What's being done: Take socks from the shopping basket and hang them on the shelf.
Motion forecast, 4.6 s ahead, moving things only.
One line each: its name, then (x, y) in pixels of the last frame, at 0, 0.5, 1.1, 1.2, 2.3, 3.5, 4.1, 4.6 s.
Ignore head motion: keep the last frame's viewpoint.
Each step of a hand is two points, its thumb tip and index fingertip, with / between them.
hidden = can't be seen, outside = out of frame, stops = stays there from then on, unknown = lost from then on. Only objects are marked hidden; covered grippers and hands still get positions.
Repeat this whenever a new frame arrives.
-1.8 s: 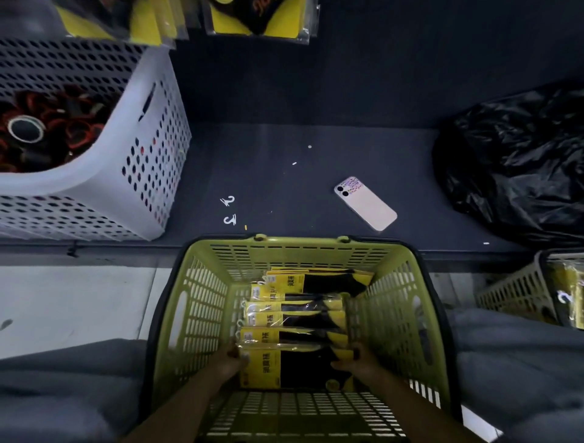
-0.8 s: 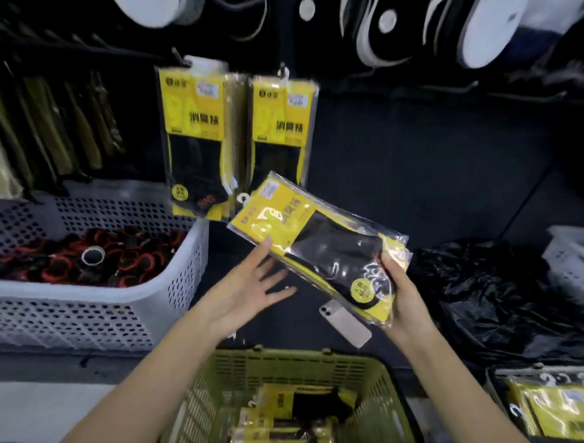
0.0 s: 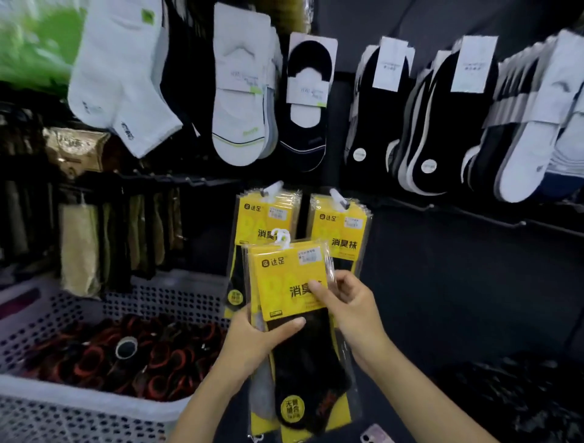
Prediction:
yellow pack of black socks, orange logo: (301, 338) (357, 293) (330, 262) (333, 259) (313, 265) hidden hidden hidden
yellow pack of grey socks: (260, 365) (258, 311) (259, 296) (259, 298) (357, 284) (320, 255) hidden hidden
yellow pack of black socks, orange logo: hidden hidden hidden hidden (270, 296) (360, 296) (335, 267) (343, 239)
left hand: (299, 317)/(288, 299) (243, 277)/(258, 294) (242, 269)/(260, 284) (243, 269)/(257, 290) (246, 268)/(231, 306) (325, 289)/(322, 268) (304, 306)/(300, 288) outside
right hand: (312, 285)/(316, 281) (380, 251)/(377, 245) (347, 230)/(356, 235) (351, 237)/(365, 238) (373, 231)/(371, 232) (374, 252)/(367, 249) (350, 255)/(354, 272) outside

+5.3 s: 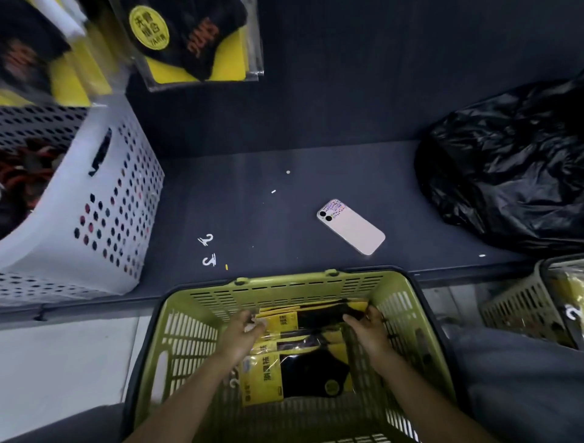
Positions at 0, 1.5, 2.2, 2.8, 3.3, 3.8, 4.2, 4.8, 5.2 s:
yellow pack of plain black socks: (297, 373) (117, 45) hidden outside outside hidden hidden hidden hidden
right hand: (344, 320)/(360, 308) (348, 99)/(327, 94) unknown

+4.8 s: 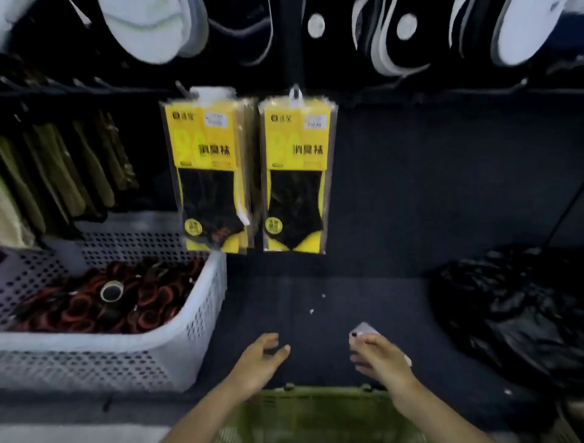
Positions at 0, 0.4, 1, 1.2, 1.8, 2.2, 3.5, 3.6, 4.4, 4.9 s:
yellow pack of plain black socks: hidden outside outside outside (371, 427) (328, 307) (316, 216) (315, 204) (300, 183) (300, 183)
yellow pack of black socks, yellow logo: hidden hidden outside outside (361, 383) (348, 270) (222, 227) (211, 220) (224, 221) (271, 233)
yellow pack of black socks, yellow logo: hidden hidden outside outside (353, 363) (365, 245) (166, 144) (144, 138) (163, 136) (219, 160)
left hand: (287, 344)/(278, 333) outside outside outside (305, 414)/(287, 389) (312, 325)/(310, 297) (185, 155)/(221, 184) (165, 145)/(199, 183) (186, 147)/(212, 190) (248, 165)/(261, 173)
right hand: (349, 339)/(351, 345) outside outside outside (399, 390)/(394, 380) (405, 291)/(388, 284) (338, 145)/(325, 140) (336, 134)/(325, 130) (318, 138)/(339, 131) (303, 165)/(295, 164)

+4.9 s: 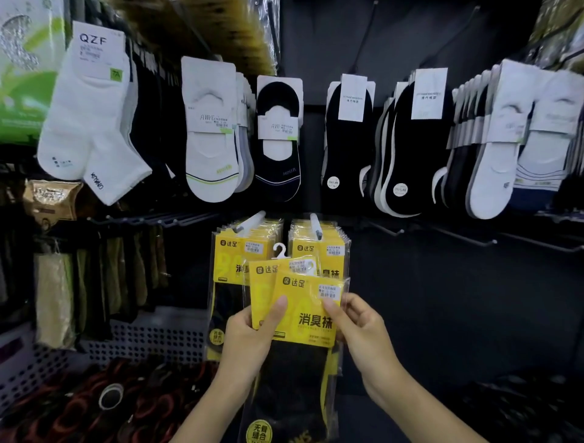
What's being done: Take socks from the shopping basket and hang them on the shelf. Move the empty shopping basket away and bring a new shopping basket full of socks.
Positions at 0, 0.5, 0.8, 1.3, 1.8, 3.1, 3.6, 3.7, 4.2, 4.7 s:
yellow pack of black socks, yellow logo: (297, 361) (335, 324) (314, 311) (328, 311) (328, 311) hidden hidden hidden hidden hidden
yellow pack of black socks, yellow logo: (260, 292) (231, 321) (236, 324) (276, 349) (331, 330) (316, 308) stops
left hand: (283, 301)/(289, 301) (208, 267)/(207, 310) (214, 269)/(212, 312) (262, 287)/(273, 329) (310, 306)/(300, 273) outside outside outside outside outside
right hand: (326, 301)/(319, 297) (347, 260)/(343, 258) (331, 259)/(333, 265) (334, 289)/(324, 294) (352, 279)/(346, 276) outside outside outside outside outside

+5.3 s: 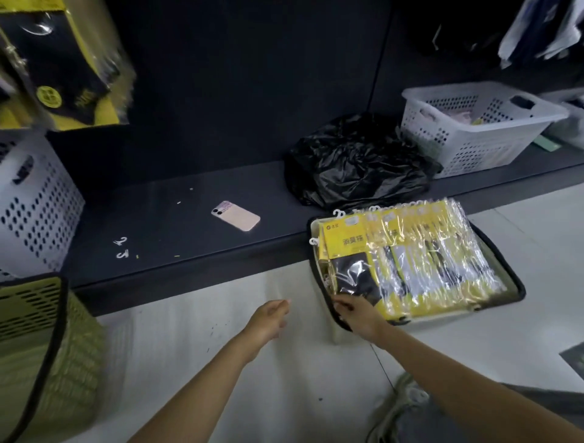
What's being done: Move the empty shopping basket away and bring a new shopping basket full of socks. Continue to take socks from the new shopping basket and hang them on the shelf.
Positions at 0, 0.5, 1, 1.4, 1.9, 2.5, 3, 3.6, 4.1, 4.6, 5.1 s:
beige shopping basket of socks: (411, 265) (321, 330) (241, 356) (242, 347) stops
yellow pack of plain black socks: hidden hidden hidden hidden (179, 225) (173, 52) outside outside stops
yellow pack of white socks: hidden hidden hidden hidden hidden hidden (49, 15) (29, 16) (101, 48) (140, 16) (140, 22)
yellow pack of grey socks: hidden hidden hidden hidden hidden hidden (24, 5) (2, 6) outside outside outside
yellow pack of black socks, yellow logo: (353, 265) (241, 342) (138, 393) (124, 395) (130, 253) (82, 146) (16, 65) outside (34, 71) outside (5, 75)
left hand: (289, 299)/(287, 301) (206, 334)/(215, 343) (112, 372)/(112, 375) (135, 328)/(123, 304) (126, 207)/(117, 203) (56, 88)/(42, 88) outside outside outside outside outside
right hand: (339, 307)/(332, 306) (257, 328)/(256, 305) (177, 355)/(194, 317) (143, 319)/(182, 296) (146, 197)/(146, 192) (199, 43)/(190, 41) outside outside (84, 0)/(76, 8) outside outside

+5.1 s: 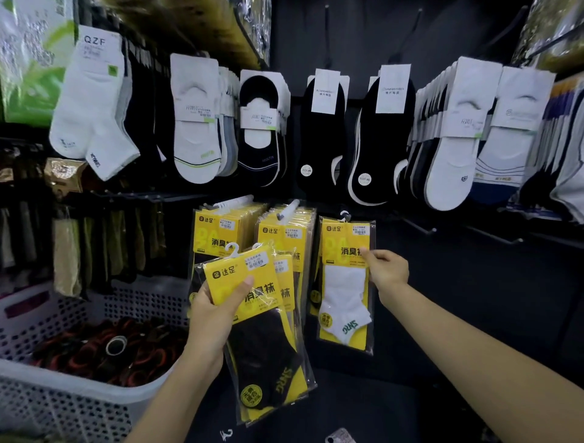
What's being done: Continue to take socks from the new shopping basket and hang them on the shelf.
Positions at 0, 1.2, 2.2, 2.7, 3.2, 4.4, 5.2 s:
yellow pack of white socks: (346, 283) (321, 286) hidden hidden hidden hidden hidden
yellow pack of grey socks: (287, 292) (358, 295) (346, 228) hidden hidden hidden hidden
yellow pack of black socks, yellow logo: (257, 333) (273, 341) (333, 309) (340, 297) (335, 264) stops
bunch of yellow sock packs, white pair in front: hidden hidden hidden hidden hidden outside (341, 358)
left hand: (250, 277)/(239, 269) (263, 288)/(258, 279) (322, 303)/(307, 273) (322, 300)/(314, 271) (322, 389)/(308, 370) outside (333, 322)/(320, 326)
right hand: (362, 246)/(364, 254) (370, 241)/(367, 254) (361, 280)/(355, 278) (362, 265)/(357, 273) (376, 415)/(379, 405) outside (374, 316)/(367, 307)

